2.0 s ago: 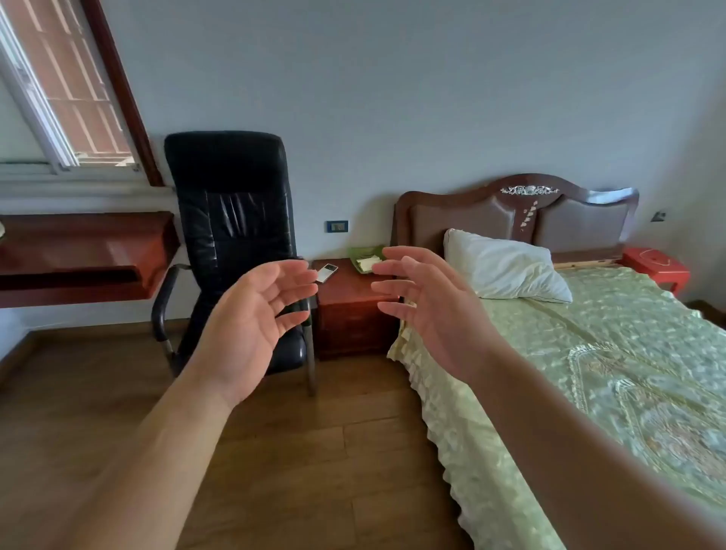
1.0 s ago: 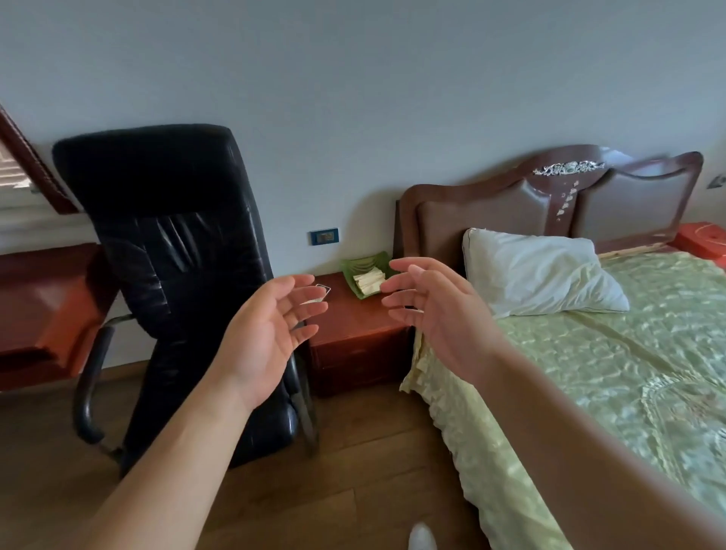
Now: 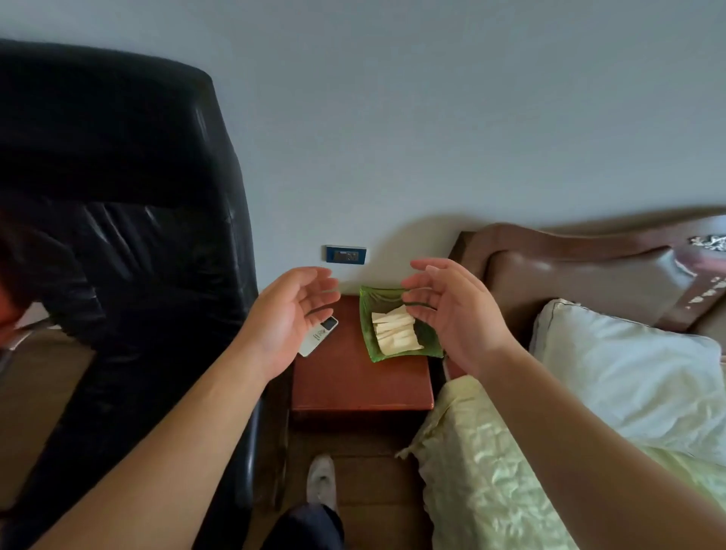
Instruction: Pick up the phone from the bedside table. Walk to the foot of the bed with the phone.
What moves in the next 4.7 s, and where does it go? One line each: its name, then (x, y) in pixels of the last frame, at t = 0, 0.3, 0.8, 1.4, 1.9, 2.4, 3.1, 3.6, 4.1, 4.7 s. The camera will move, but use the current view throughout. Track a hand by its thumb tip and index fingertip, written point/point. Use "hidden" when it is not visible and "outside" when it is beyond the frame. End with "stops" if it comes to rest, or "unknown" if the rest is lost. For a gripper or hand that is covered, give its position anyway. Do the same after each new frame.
white smartphone in decorated case: (318, 336) (318, 336) (318, 336) (316, 330) (316, 335) (324, 332) (344, 259) (383, 220) (487, 266) outside
left hand: (313, 276)/(331, 273) (306, 247)/(316, 248) (299, 289)/(304, 293) (300, 327)/(290, 323) (312, 339)/(295, 331) (314, 335)/(314, 333) (338, 271)/(335, 261) (372, 234)/(370, 216) (472, 276)/(474, 253) outside
right hand: (427, 274)/(410, 266) (384, 235)/(374, 233) (366, 256)/(357, 255) (355, 297)/(349, 297) (353, 301)/(348, 299) (354, 292)/(349, 292) (377, 247)/(370, 242) (436, 213)/(429, 204) (577, 280)/(564, 265) unknown

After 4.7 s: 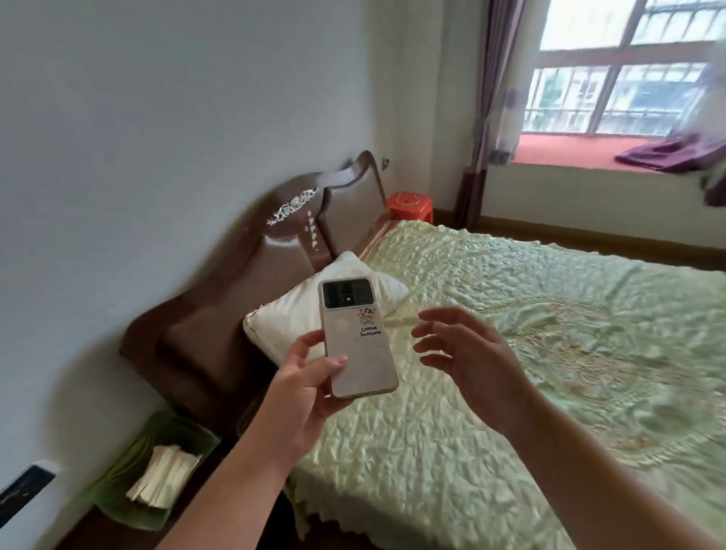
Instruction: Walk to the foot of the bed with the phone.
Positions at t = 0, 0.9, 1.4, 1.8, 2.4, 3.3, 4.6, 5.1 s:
white smartphone in decorated case: (357, 337) outside outside hidden hidden hidden hidden hidden
left hand: (343, 367)/(334, 339) (712, 378)/(710, 340) outside unknown
right hand: (432, 332)/(421, 319) outside outside unknown

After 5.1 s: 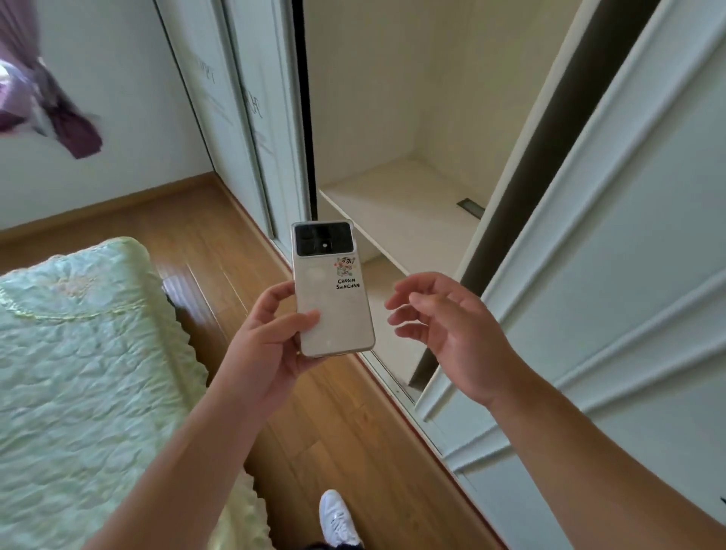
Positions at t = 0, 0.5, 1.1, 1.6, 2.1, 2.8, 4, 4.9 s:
white smartphone in decorated case: (332, 288) (218, 186) (187, 101) (116, 81) (35, 46) (6, 39) outside outside
left hand: (319, 323)/(306, 291) (212, 215)/(200, 193) (185, 114)/(171, 107) (117, 92)/(102, 86) (34, 56)/(25, 52) (5, 45)/outside outside outside
right hand: (413, 302)/(397, 294) (287, 178)/(272, 172) (239, 94)/(229, 91) (168, 66)/(158, 63) (73, 32)/(64, 31) (44, 20)/(37, 23) outside outside

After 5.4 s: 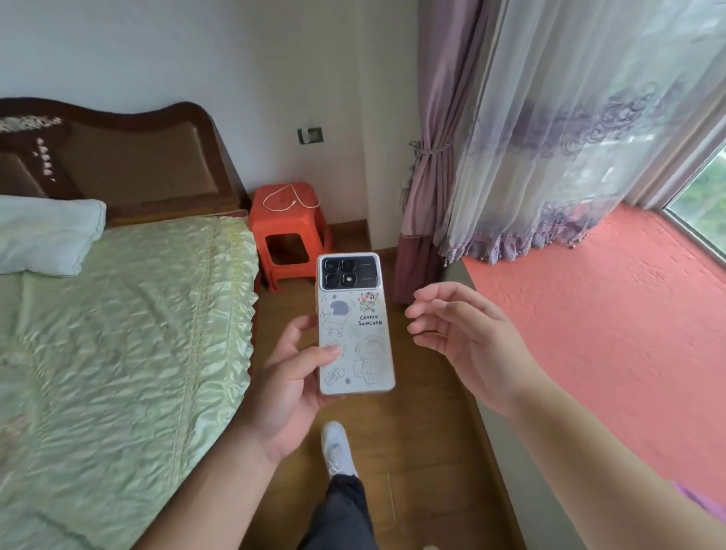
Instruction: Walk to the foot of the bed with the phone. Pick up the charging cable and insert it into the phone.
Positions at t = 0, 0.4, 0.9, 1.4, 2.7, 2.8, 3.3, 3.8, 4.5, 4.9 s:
white smartphone in decorated case: (355, 323) (279, 207) (238, 146) (248, 94) (261, 201) (261, 203) (264, 200) (262, 192) (254, 184) (256, 188)
white charging cable: (288, 195) (288, 195) (288, 195) (288, 195) (288, 195) (288, 195) (293, 184) (291, 183) (280, 211) (289, 194)
left hand: (337, 355)/(334, 321) (265, 225)/(268, 209) (230, 159)/(231, 149) (248, 106)/(242, 95) (264, 208)/(258, 204) (264, 210)/(257, 205) (266, 207)/(260, 202) (263, 198)/(257, 194) (256, 190)/(250, 187) (258, 193)/(252, 191)
right hand: (434, 307)/(417, 300) (318, 173)/(310, 174) (275, 118)/(269, 119) (281, 85)/(274, 86) (285, 200)/(284, 199) (287, 203)/(285, 201) (296, 204)/(294, 205) (286, 194)/(285, 190) (274, 196)/(272, 193) (273, 201)/(272, 198)

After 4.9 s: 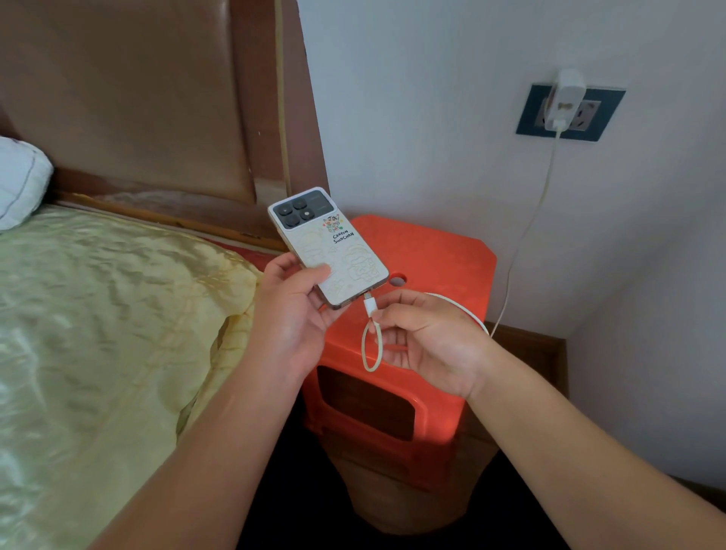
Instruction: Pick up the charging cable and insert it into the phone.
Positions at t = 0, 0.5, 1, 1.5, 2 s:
white smartphone in decorated case: (328, 247) (334, 256) (338, 260) (350, 280) (379, 295)
white charging cable: (437, 296) (431, 295) (422, 291) (409, 294) (431, 301)
left hand: (329, 270)/(312, 253) (333, 278)/(316, 261) (344, 286)/(327, 267) (354, 299)/(340, 285) (381, 308)/(373, 295)
right hand: (369, 319)/(368, 310) (368, 325)/(365, 318) (376, 319)/(373, 312) (418, 297)/(412, 298) (459, 297)/(447, 294)

